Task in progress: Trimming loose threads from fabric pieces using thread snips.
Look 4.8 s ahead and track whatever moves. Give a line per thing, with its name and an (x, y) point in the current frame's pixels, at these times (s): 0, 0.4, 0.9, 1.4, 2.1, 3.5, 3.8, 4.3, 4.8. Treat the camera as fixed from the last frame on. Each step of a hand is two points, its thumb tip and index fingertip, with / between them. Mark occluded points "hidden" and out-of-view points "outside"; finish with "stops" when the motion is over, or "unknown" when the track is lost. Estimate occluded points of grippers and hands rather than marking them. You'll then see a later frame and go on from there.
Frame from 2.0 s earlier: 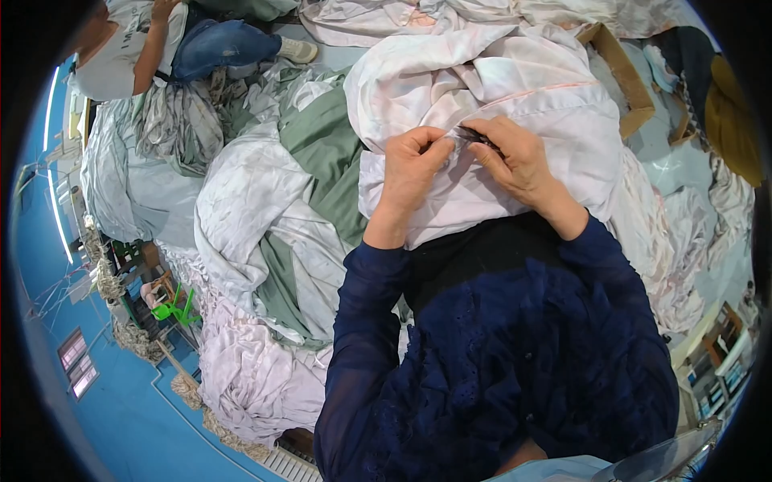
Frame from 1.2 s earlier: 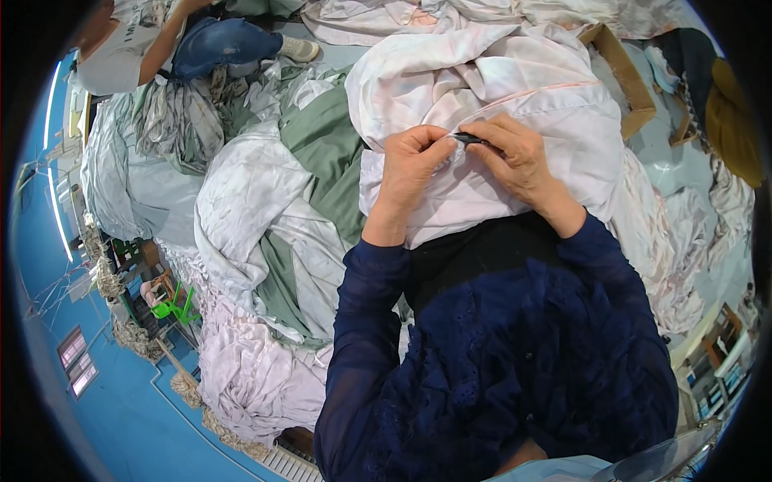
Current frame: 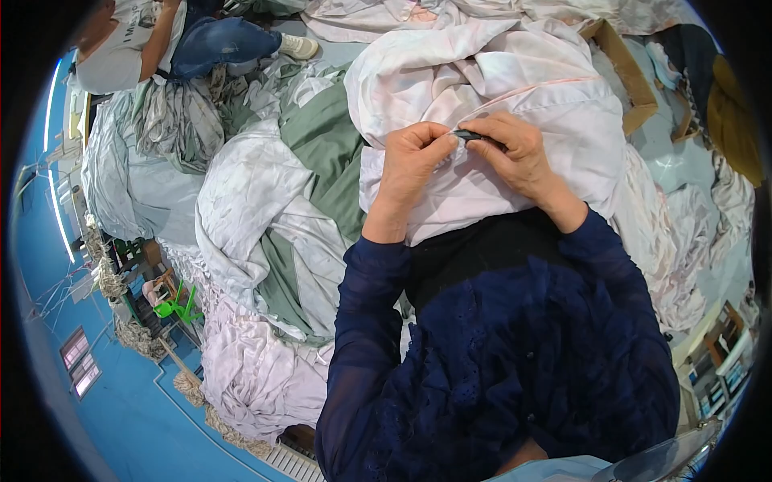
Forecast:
black thread snips: (472, 136) (469, 135) (485, 129) (480, 138) (468, 138) (487, 135) (556, 95) (520, 126) (546, 186)
pale pink patterned fabric piece: (482, 105) (483, 104) (483, 104) (484, 104) (485, 106) (487, 105) (487, 112) (484, 119) (484, 131)
left hand: (454, 138)/(457, 139) (454, 139)/(457, 140) (455, 141)/(458, 141) (452, 137)/(456, 139) (445, 132)/(449, 135) (443, 132)/(451, 138) (440, 133)/(445, 137) (444, 162)/(441, 161) (447, 207)/(452, 208)
right hand: (475, 144)/(469, 126) (473, 144)/(467, 126) (478, 141)/(474, 122) (468, 147)/(472, 132) (471, 149)/(474, 131) (472, 141)/(472, 132) (533, 98)/(530, 89) (522, 132)/(514, 117) (549, 179)/(544, 173)

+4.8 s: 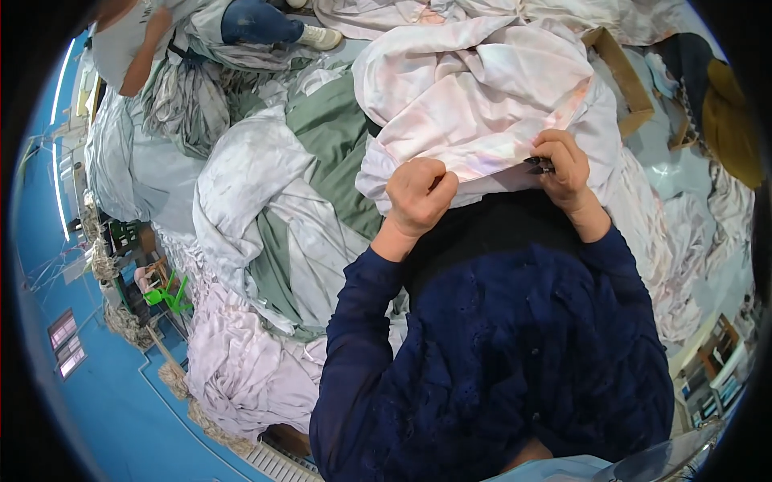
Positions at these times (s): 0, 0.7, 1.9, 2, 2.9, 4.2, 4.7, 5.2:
black thread snips: (542, 165) (553, 160) (618, 119) (610, 129) (559, 93) hidden hidden hidden
pale pink patterned fabric piece: (482, 108) (485, 110) (467, 111) (466, 115) (484, 107) (639, 78) (544, 6) (506, 109)
left hand: (445, 179)/(450, 179) (383, 193)/(388, 188) (373, 214)/(370, 215) (380, 207)/(376, 207) (410, 163)/(411, 165) (446, 61)/(447, 51) (94, 108)/(101, 121) (170, 172)/(172, 166)
right hand: (544, 159)/(540, 151) (558, 155)/(554, 145) (604, 114)/(609, 102) (596, 120)/(603, 100) (538, 97)/(540, 114) unknown

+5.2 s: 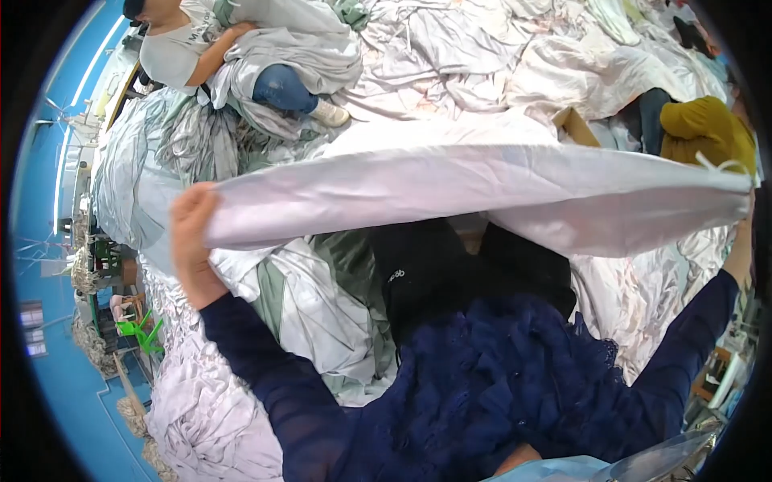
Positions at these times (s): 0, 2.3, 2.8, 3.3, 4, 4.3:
pale pink patterned fabric piece: (482, 181) (528, 115) (482, 175) (483, 190) (507, 186) (515, 188)
left hand: (205, 192)/(207, 187) (250, 84)/(249, 81) (264, 192)/(262, 182) (284, 215)/(280, 207) (292, 214)/(288, 206) (353, 199)/(350, 189)

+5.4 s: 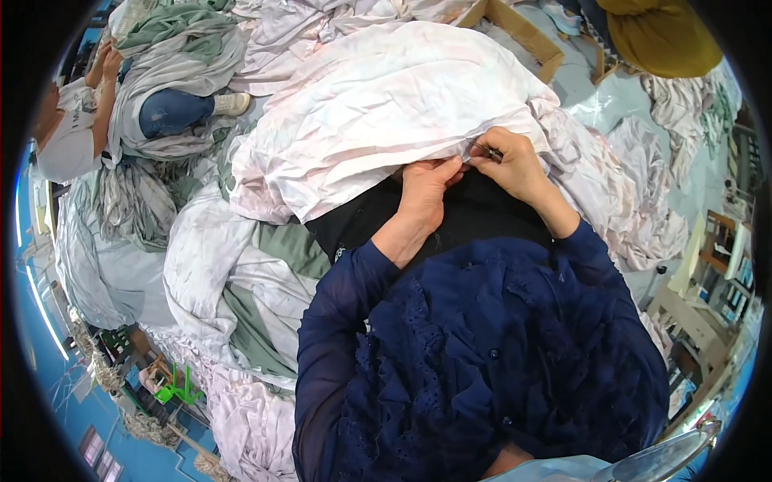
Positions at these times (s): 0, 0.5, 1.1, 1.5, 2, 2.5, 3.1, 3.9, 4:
black thread snips: (491, 153) (502, 164) (531, 150) (508, 163) (511, 184) (501, 177) (496, 177) (491, 170) (491, 170)
left hand: (458, 156)/(458, 147) (455, 156)/(457, 151) (452, 155)/(456, 153) (452, 155)/(458, 155) (480, 164)/(485, 173) (479, 169)/(480, 178) stops
right hand: (478, 159)/(479, 149) (485, 172)/(491, 166) (503, 155)/(510, 147) (486, 163)/(494, 163) (500, 180)/(505, 179) (505, 170)/(493, 188) (503, 167)/(489, 185) stops

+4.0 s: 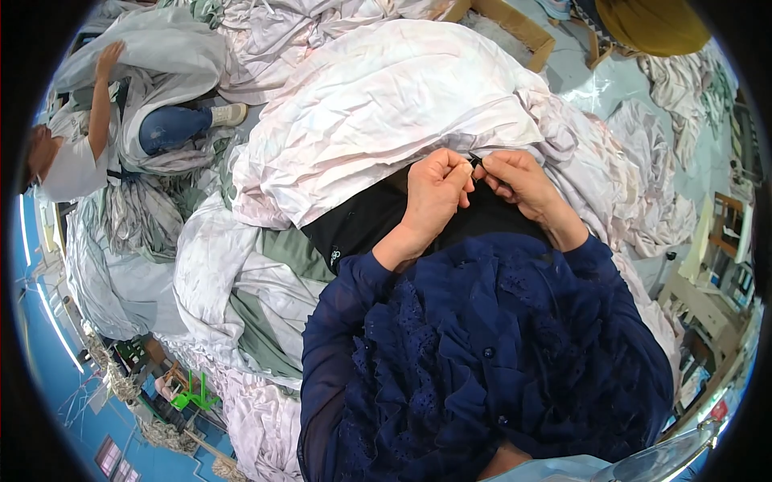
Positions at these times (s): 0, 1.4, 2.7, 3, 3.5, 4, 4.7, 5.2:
black thread snips: (480, 164) (558, 79) hidden hidden hidden outside outside outside
pale pink patterned fabric piece: (398, 106) (419, 100) (533, 48) (627, 164) (584, 145) stops
pale pink fabric piece with ties: (268, 40) (268, 40) (268, 40) (268, 40) (268, 40) (268, 40) (268, 40) outside
left hand: (467, 166)/(470, 175) (324, 78)/(330, 68) (608, 82)/(599, 82) (598, 98)/(591, 103) (438, 70)/(434, 59) (317, 50)/(320, 57) (339, 4)/outside outside
right hand: (487, 159)/(479, 175) (548, 68)/(534, 67) (677, 229)/(668, 208) (629, 265)/(623, 254) (602, 228)/(595, 222) outside outside outside

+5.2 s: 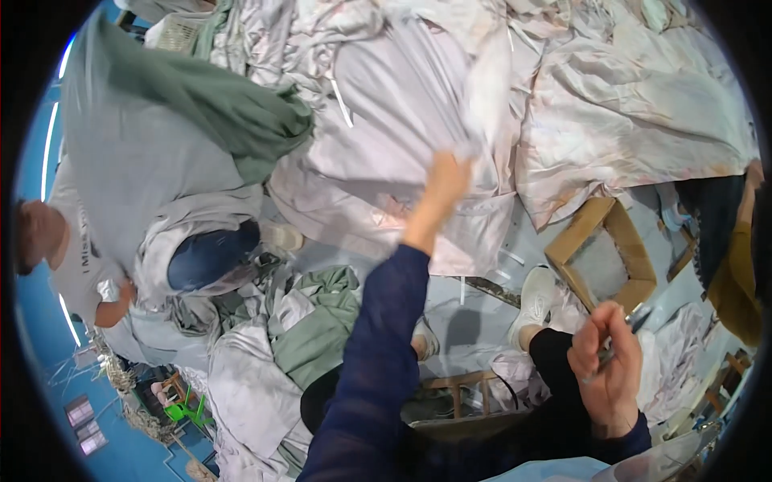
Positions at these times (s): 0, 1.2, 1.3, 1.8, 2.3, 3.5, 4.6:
black thread snips: (627, 325) hidden hidden hidden outside (441, 157) hidden
pale pink fabric piece with ties: (416, 114) outside outside outside outside (383, 303) outside
left hand: (466, 155)/(457, 160) (457, 480)/(467, 448) (454, 428)/(471, 381) (526, 475)/(530, 461) outside (424, 423)/(433, 398) outside
right hand: (623, 306)/(603, 317) outside outside (586, 461)/(596, 454) outside (429, 160)/(439, 155) outside

